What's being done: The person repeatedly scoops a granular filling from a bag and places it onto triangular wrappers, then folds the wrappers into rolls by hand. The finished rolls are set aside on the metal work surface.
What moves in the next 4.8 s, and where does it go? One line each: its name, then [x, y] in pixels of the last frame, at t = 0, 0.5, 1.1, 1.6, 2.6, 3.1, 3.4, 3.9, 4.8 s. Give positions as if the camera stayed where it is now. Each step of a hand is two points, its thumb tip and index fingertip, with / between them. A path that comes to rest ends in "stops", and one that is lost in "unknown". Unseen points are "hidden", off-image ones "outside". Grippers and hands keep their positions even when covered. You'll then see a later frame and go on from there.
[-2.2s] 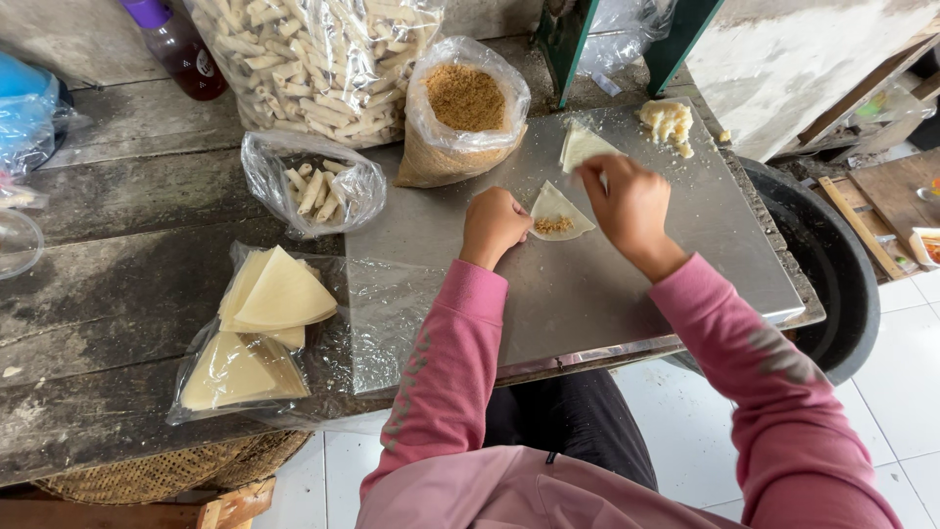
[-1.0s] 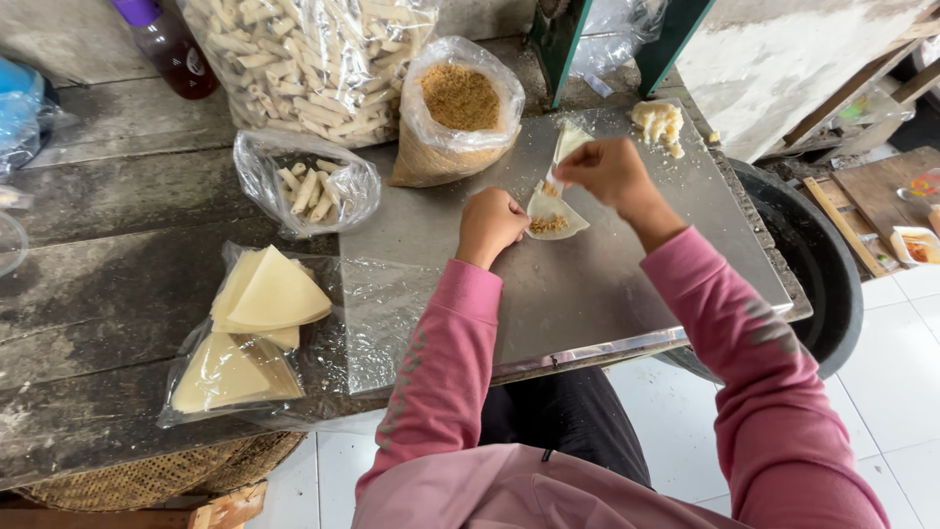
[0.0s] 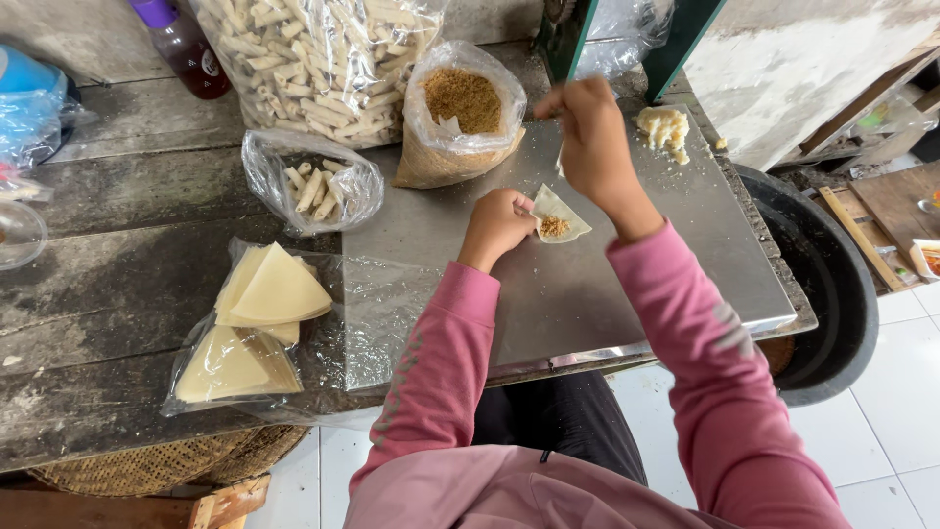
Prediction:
left hand: [533, 218]/[529, 209] [550, 218]/[535, 205] [548, 218]/[535, 207] [547, 216]/[535, 206] [545, 212]/[538, 207] [553, 226]/[546, 219] [548, 212]/[536, 209] [551, 222]/[542, 215] [544, 205]/[534, 206]
right hand: [560, 118]/[550, 108] [585, 221]/[593, 218] [577, 228]/[584, 202] [580, 229]/[600, 217] [565, 230]/[558, 219] [559, 244]/[558, 222] [551, 217]/[563, 213] [558, 217]/[562, 213] [551, 207]/[559, 203]

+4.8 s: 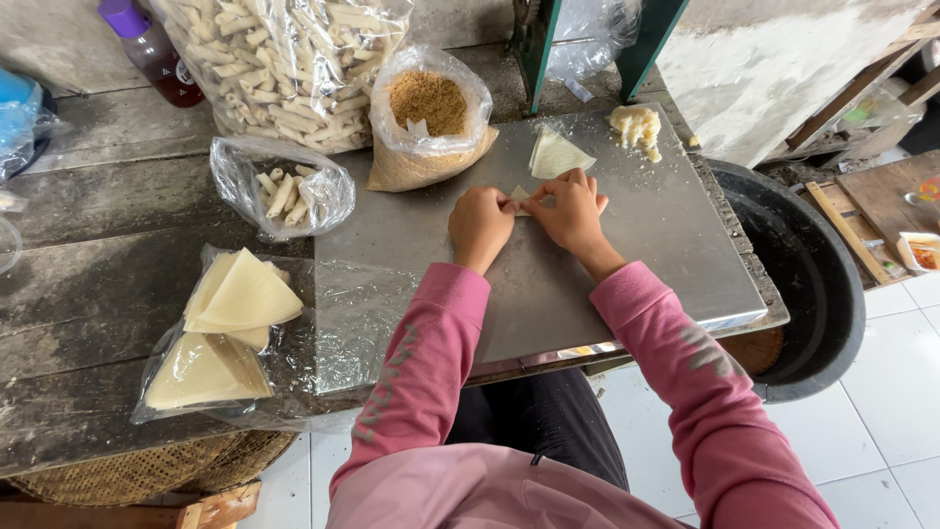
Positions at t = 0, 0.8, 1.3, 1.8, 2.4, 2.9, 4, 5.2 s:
triangular pastry wrapper: [519, 204] [520, 204] [520, 200] [515, 183] [280, 183] hidden hidden hidden
triangular pastry wrapper: [557, 154] [557, 154] [557, 154] [536, 154] [546, 153] [552, 150] [565, 160] [492, 219]
left hand: [517, 205]/[508, 207] [517, 201]/[511, 198] [513, 193]/[498, 183] [502, 183]/[495, 179] [286, 162]/[256, 161] [525, 173]/[525, 170] [554, 130]/[547, 131] [465, 219]/[465, 220]
right hand: [525, 207]/[534, 203] [531, 201]/[531, 197] [530, 188]/[541, 174] [540, 141]/[550, 143] [549, 162]/[557, 153] [545, 182]/[553, 162] [594, 124]/[597, 122] [418, 132]/[414, 117]

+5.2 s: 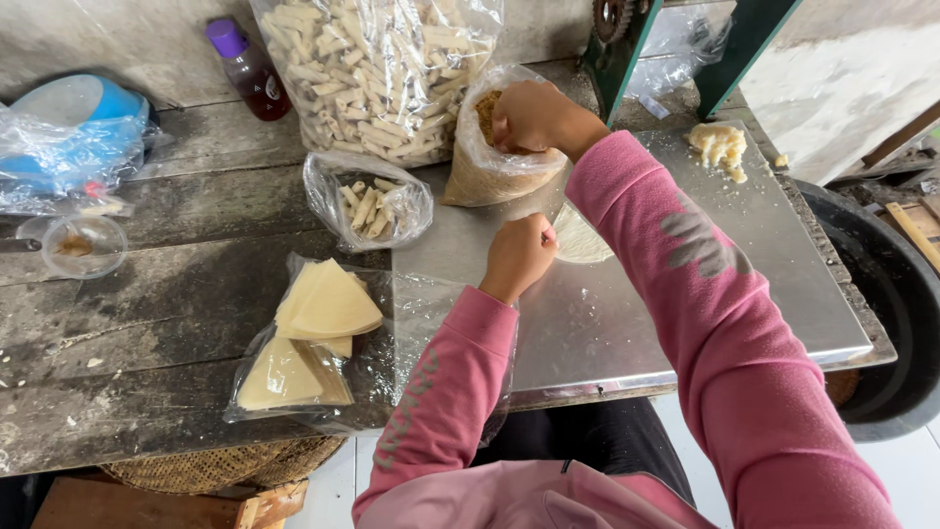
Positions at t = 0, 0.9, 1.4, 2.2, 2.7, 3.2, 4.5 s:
small white scoop: hidden [493, 134] [524, 139] [581, 148] [565, 241] [586, 245] [500, 140]
left hand: [549, 238]/[548, 239] [545, 240]/[546, 239] [545, 240]/[544, 239] [547, 245]/[545, 238] [548, 252]/[541, 241] [548, 252]/[542, 242] [566, 248]/[561, 233]
right hand: [506, 153]/[501, 137] [502, 151]/[486, 128] [499, 142]/[502, 133] [585, 134]/[590, 137] [572, 226]/[576, 223] [594, 237]/[601, 236] [607, 252]/[619, 247]

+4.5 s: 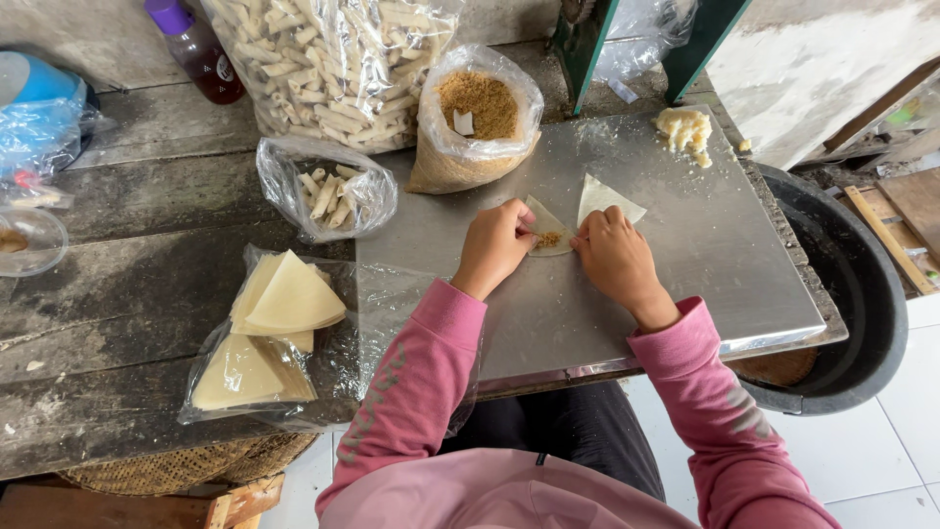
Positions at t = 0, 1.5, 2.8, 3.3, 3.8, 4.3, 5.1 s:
right hand: [575, 240]/[587, 234] [564, 234]/[572, 229] [552, 247]/[542, 236] [544, 249]/[544, 238] [544, 233]/[553, 224] [543, 232]/[551, 226] [550, 221]/[552, 217]

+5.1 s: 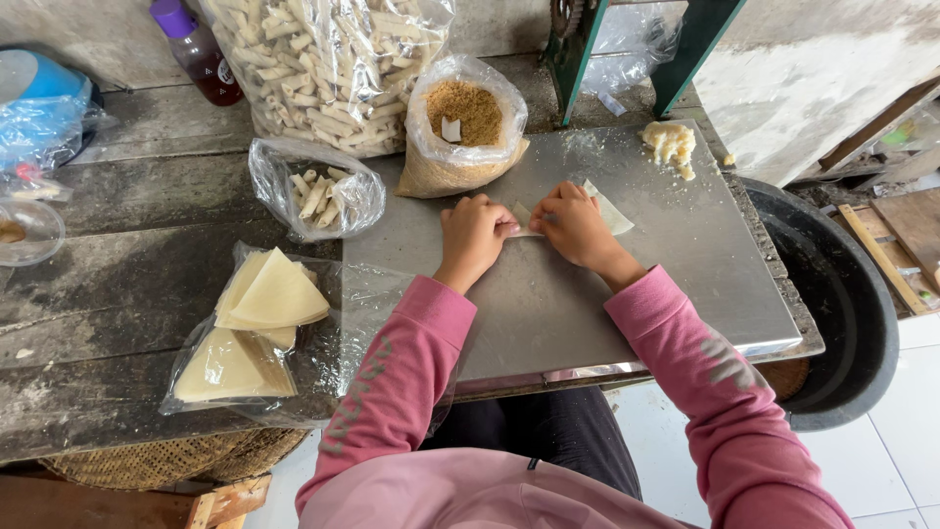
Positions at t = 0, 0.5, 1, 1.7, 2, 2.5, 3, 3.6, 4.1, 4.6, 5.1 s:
triangular pastry wrapper: [523, 223] [522, 218] [520, 220] [512, 209] [515, 205] [516, 202] [500, 208] [324, 172] hidden hidden hidden
triangular pastry wrapper: [609, 213] [609, 213] [609, 213] [609, 213] [609, 213] [609, 213] [609, 213] [581, 211] [530, 230] [540, 238] [540, 238]
left hand: [520, 229]/[512, 226] [516, 220]/[512, 217] [514, 224]/[508, 221] [506, 214]/[508, 200] [504, 216]/[505, 202] [504, 206]/[503, 202] [486, 215]/[481, 212] [315, 171]/[301, 163] [521, 244]/[498, 236] [515, 237]/[507, 232] [517, 224]/[503, 233]
right hand: [532, 226]/[535, 222] [533, 221]/[532, 214] [536, 226]/[529, 217] [536, 218]/[515, 198] [552, 213]/[515, 179] [528, 213]/[521, 195] [554, 225]/[558, 190] [582, 222]/[583, 218] [545, 213]/[543, 207] [478, 121]/[474, 108] [465, 138]/[454, 123]

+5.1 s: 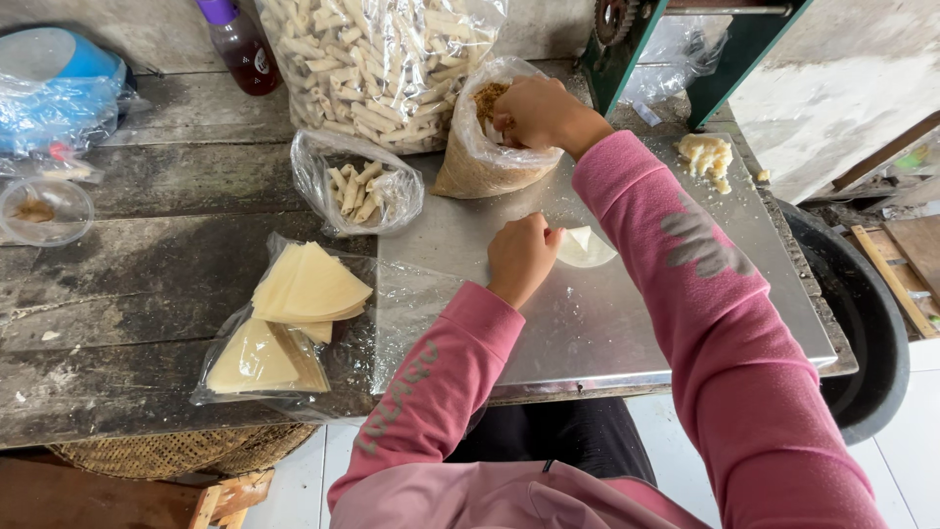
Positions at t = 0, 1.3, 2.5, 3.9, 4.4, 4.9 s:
small white scoop: [495, 134] hidden [587, 162] [568, 139] [508, 146] [508, 146]
left hand: [561, 232]/[546, 240] [551, 254]/[538, 248] [551, 247]/[543, 240] [557, 254]/[549, 245] [585, 268]/[553, 240] [573, 237]/[562, 234]
right hand: [510, 143]/[500, 128] [493, 138]/[495, 132] [597, 155]/[600, 154] [586, 138]/[600, 137] [593, 211]/[606, 190] [616, 262]/[634, 254]

